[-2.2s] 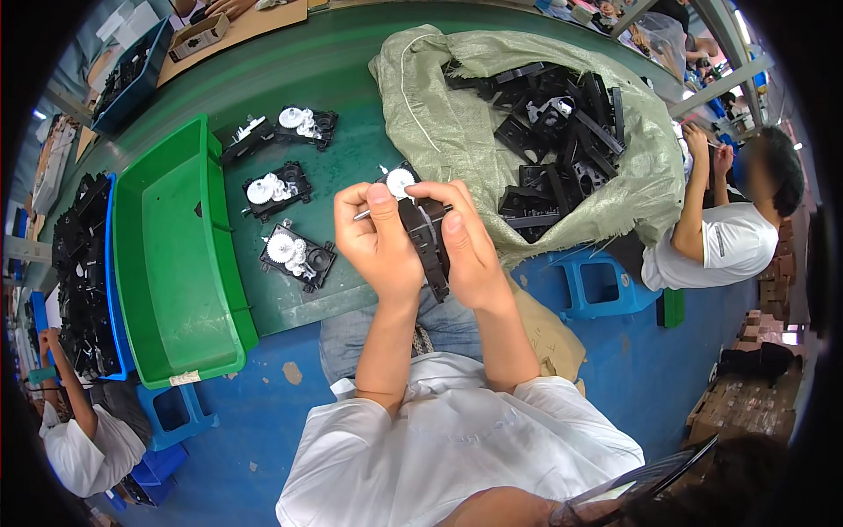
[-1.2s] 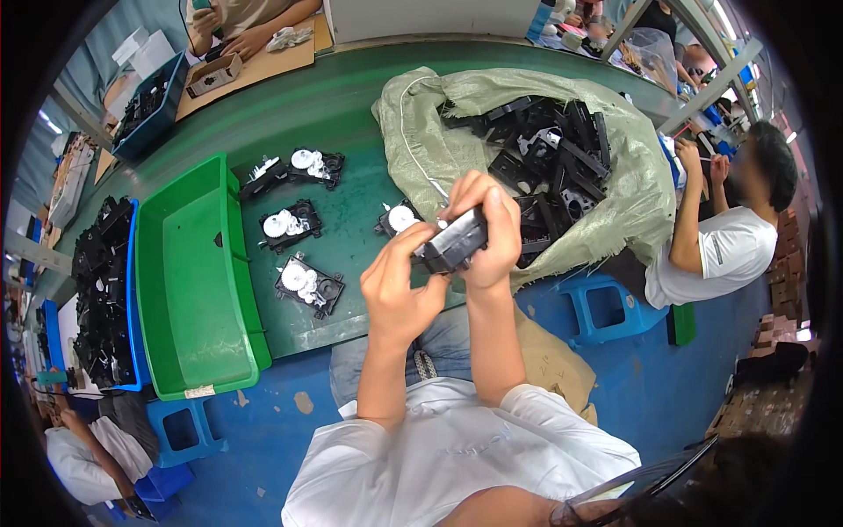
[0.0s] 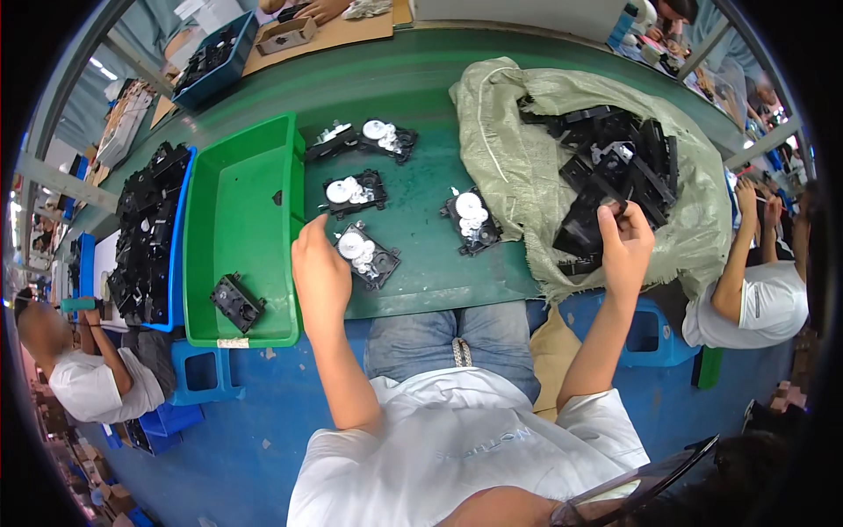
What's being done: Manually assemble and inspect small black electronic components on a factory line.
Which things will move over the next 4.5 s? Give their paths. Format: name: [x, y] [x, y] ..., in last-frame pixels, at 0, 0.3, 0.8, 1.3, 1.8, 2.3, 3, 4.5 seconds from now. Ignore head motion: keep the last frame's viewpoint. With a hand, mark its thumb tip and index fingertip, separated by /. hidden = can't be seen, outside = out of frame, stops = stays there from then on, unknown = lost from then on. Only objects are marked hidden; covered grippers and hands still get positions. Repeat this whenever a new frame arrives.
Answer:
black base plate with white gears: [365, 256] [365, 256] [392, 256] [380, 242] [408, 253] [398, 224] [402, 248] [402, 248]
black base plate with white gears: hidden hidden hidden hidden hidden hidden [425, 83] [469, 264]
black plastic gearbox cover: [586, 224] [581, 232] [541, 230] [537, 208] [535, 211] [562, 198] [590, 248] [496, 253]
left hand: [323, 253]/[322, 224] [329, 254]/[330, 232] [350, 268]/[354, 256] [370, 247]/[366, 245] [380, 217]/[385, 214] [375, 228]/[373, 218] [392, 97]/[382, 92] [416, 201]/[432, 225]
right hand: [597, 215]/[599, 212] [609, 218]/[601, 216] [574, 229]/[565, 225] [545, 196]/[552, 186] [528, 197]/[553, 188] [551, 202]/[573, 173] [591, 260]/[603, 214] [498, 263]/[494, 197]

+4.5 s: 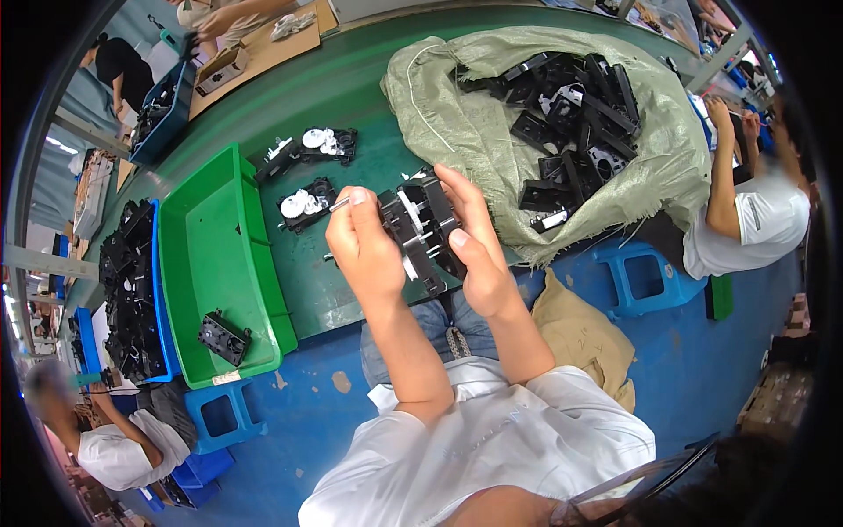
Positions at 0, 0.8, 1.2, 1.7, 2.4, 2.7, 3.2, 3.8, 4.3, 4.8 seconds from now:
black base plate with white gears: [353, 244] [353, 244] [353, 244] [353, 244] [353, 244] [353, 244] [364, 239] [353, 237] [353, 249] [332, 251]
black base plate with white gears: [411, 241] [414, 234] [427, 208] [489, 239] [199, 276] [219, 292] stops
black plastic gearbox cover: [441, 224] [435, 228] [452, 206] [485, 228] [199, 273] [219, 292] stops
black plastic gearbox cover: [541, 196] [541, 196] [541, 196] [541, 196] [534, 196] [541, 174] [520, 173] [487, 176] [458, 190] [405, 227]
left hand: [357, 194]/[380, 214] [376, 197]/[392, 206] [454, 231]/[421, 176] [474, 262]/[466, 211] [197, 273]/[182, 278] [248, 272]/[229, 260] [335, 264]/[333, 250] [338, 224]/[341, 216] [337, 228]/[341, 220] [319, 227]/[321, 221]
right hand: [455, 236]/[438, 170] [453, 236]/[440, 172] [507, 223]/[483, 147] [534, 195]/[483, 194] [533, 196]/[525, 170] [543, 171]/[536, 141] [517, 169]/[517, 148] [522, 153]/[500, 127] [467, 193]/[474, 140] [406, 192]/[377, 175]

